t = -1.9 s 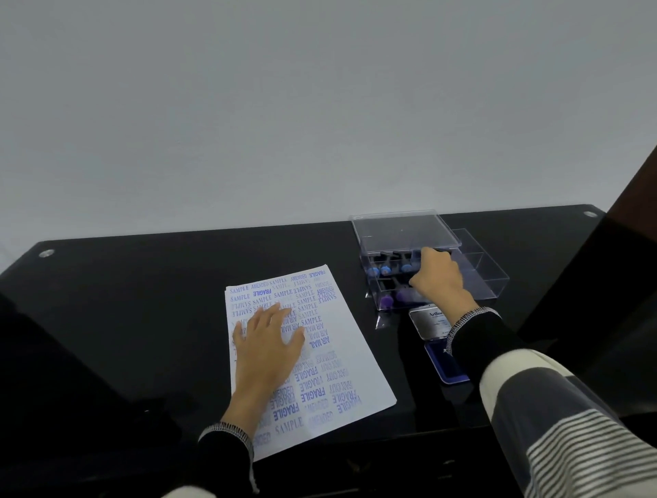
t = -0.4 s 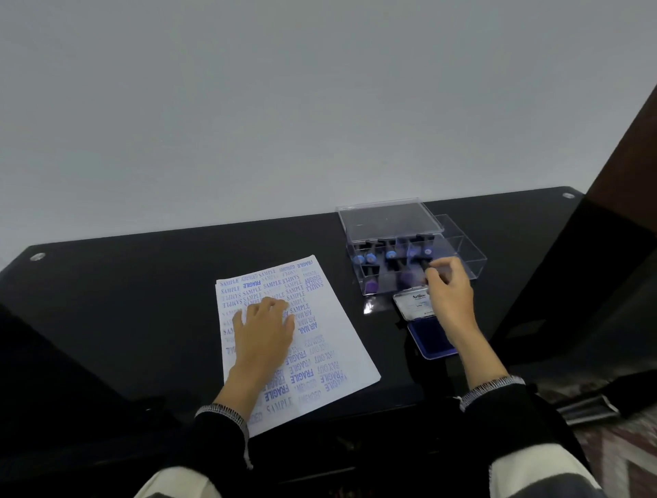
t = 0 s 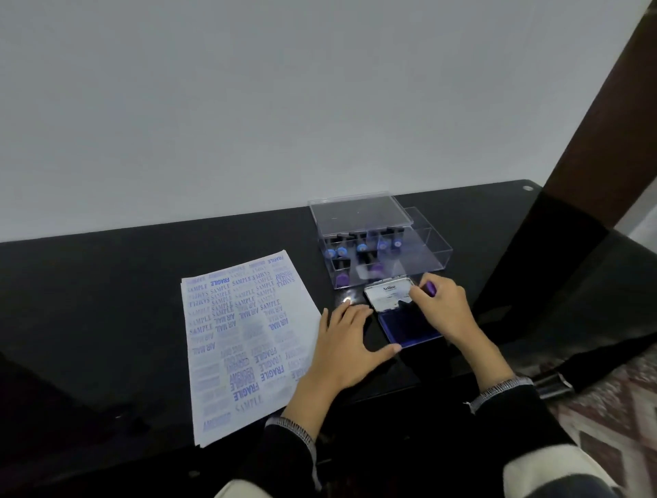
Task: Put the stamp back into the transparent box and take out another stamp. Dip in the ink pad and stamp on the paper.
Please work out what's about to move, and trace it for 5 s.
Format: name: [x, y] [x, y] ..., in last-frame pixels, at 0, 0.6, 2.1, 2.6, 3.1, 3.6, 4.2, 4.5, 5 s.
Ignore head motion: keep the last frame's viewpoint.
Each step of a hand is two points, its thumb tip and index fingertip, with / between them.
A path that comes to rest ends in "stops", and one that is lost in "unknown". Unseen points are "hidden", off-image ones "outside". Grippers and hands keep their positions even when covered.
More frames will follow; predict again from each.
purple-topped black rubber stamp: [427, 291] [404, 303] [407, 306] [392, 296] [302, 276] [295, 273] [294, 275] stops
left hand: [399, 341]/[373, 307] [399, 341]/[375, 302] [226, 316]/[211, 303] [227, 316]/[212, 302] [234, 311]/[211, 300] stops
right hand: [413, 290]/[429, 302] [397, 301]/[409, 308] [403, 305]/[413, 313] [381, 288]/[395, 303] [288, 269]/[303, 278] [283, 269]/[295, 274] [281, 273]/[294, 274] stops

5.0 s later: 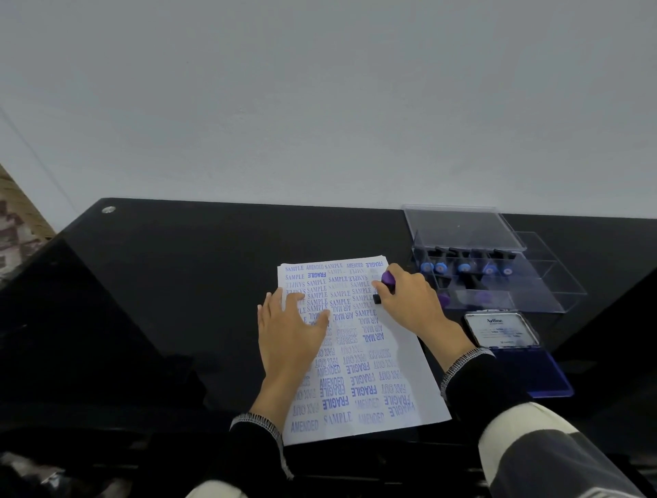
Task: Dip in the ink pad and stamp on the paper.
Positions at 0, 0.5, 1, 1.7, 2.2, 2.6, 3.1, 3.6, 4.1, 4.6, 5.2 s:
purple-topped black rubber stamp: [386, 284] [385, 282] [385, 283] [385, 283] [447, 265] [454, 271] [479, 297] [545, 336] [520, 337] [521, 340] [523, 342]
left hand: [325, 307]/[299, 290] [324, 308]/[299, 290] [325, 308]/[299, 291] [325, 308]/[299, 291] [325, 308]/[299, 291] [325, 308]/[300, 290] [326, 310]/[315, 297] stops
right hand: [376, 281]/[389, 283] [376, 279]/[387, 283] [375, 281]/[386, 283] [376, 281]/[386, 282] [451, 249]/[448, 261] [461, 258]/[455, 269] [488, 276]/[485, 297] [535, 326]/[541, 344] [520, 329]/[528, 339] [519, 335]/[528, 344] [520, 335]/[529, 344]

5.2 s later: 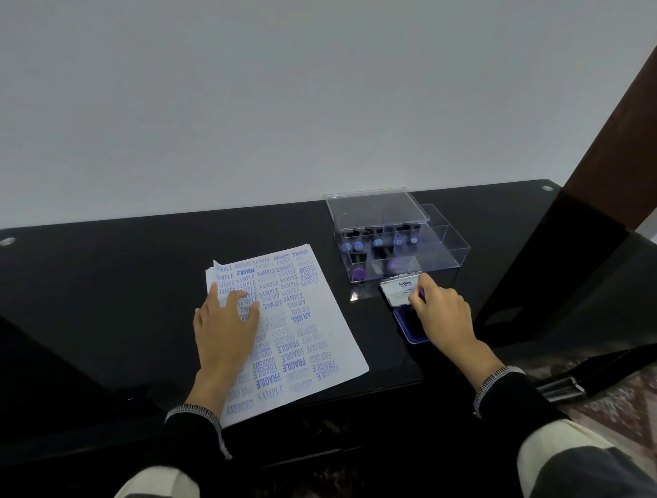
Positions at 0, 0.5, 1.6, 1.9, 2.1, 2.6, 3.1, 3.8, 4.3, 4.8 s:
purple-topped black rubber stamp: [421, 295] [419, 291] [324, 269] [313, 266] [310, 268] stops
right hand: [419, 290]/[425, 295] [418, 287]/[422, 293] [314, 262]/[324, 268] [303, 261]/[313, 266] [302, 264]/[311, 266] [301, 266]/[308, 264] [300, 268]/[308, 263] [299, 267]/[307, 268] stops

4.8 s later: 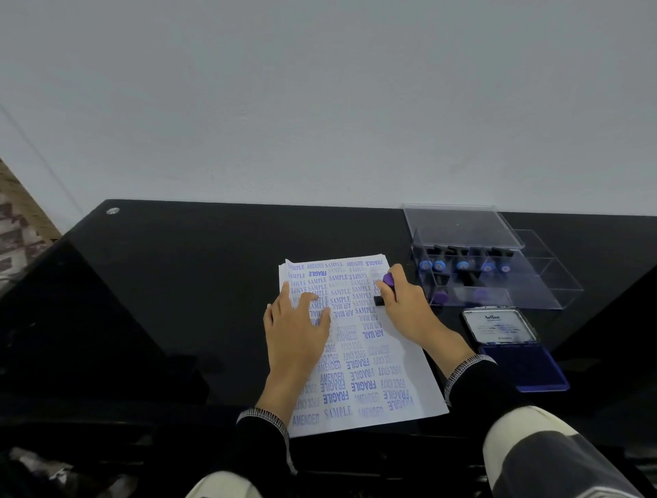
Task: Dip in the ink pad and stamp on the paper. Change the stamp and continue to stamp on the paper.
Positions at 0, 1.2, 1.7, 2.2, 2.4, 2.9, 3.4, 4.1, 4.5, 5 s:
purple-topped black rubber stamp: [386, 285] [386, 285] [392, 282] [427, 270] [444, 273] [522, 279] [498, 264] [519, 265] [497, 262] [470, 263]
left hand: [326, 307]/[317, 296] [326, 307]/[316, 295] [326, 307]/[317, 294] [326, 307]/[317, 293] [323, 312]/[315, 304] [384, 309]/[387, 298] [383, 306]/[381, 299] stops
right hand: [379, 282]/[387, 286] [379, 282]/[385, 284] [386, 271]/[394, 280] [440, 258]/[431, 265] [456, 263]/[447, 265] [511, 283]/[522, 272] [493, 264]/[499, 254] [516, 267]/[524, 264] [493, 259]/[501, 257] [455, 261]/[469, 264]

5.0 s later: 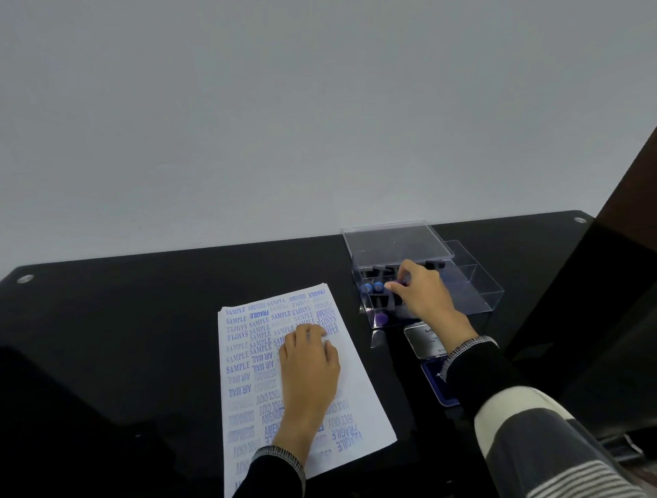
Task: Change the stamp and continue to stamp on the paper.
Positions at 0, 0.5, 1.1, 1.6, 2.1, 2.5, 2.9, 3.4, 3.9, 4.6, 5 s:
purple-topped black rubber stamp: [381, 313] [381, 313] [381, 313] [381, 313] [381, 313] [382, 314] [409, 277] [515, 337] [468, 345] [461, 349] [460, 346]
left hand: [326, 338]/[325, 330] [327, 338]/[324, 329] [326, 338]/[324, 329] [328, 337]/[325, 329] [326, 338]/[324, 328] [326, 338]/[325, 330] [332, 340]/[335, 332] [457, 408]/[425, 346] [451, 400]/[425, 344] [270, 349]/[268, 331] [270, 353]/[251, 335]
right hand: [388, 282]/[401, 282] [392, 288]/[400, 285] [408, 292]/[417, 279] [400, 280]/[415, 278] [406, 287]/[408, 278] [374, 301]/[388, 293] [401, 279]/[406, 280] [489, 327]/[512, 349] [456, 339]/[471, 347] [455, 345]/[464, 345] [455, 344]/[463, 343]

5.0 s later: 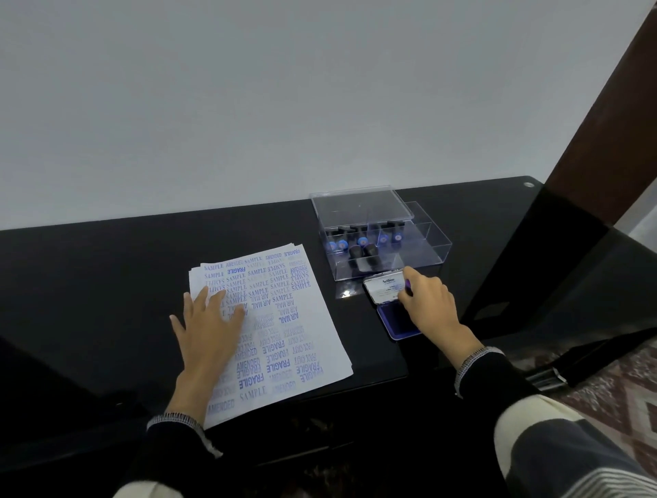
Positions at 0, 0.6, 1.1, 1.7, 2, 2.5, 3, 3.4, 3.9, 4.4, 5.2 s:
purple-topped black rubber stamp: [409, 289] [413, 290] [415, 291] [327, 281] [310, 272] [305, 271] [300, 273] [299, 274] [300, 278] [299, 277] [311, 267]
right hand: [406, 289]/[412, 287] [408, 290]/[417, 292] [408, 289]/[415, 293] [319, 281]/[332, 287] [302, 274]/[313, 279] [298, 276]/[308, 277] [292, 280]/[303, 276] [292, 280]/[302, 277] [293, 281]/[302, 280] [292, 281]/[302, 280] [305, 270]/[315, 272]

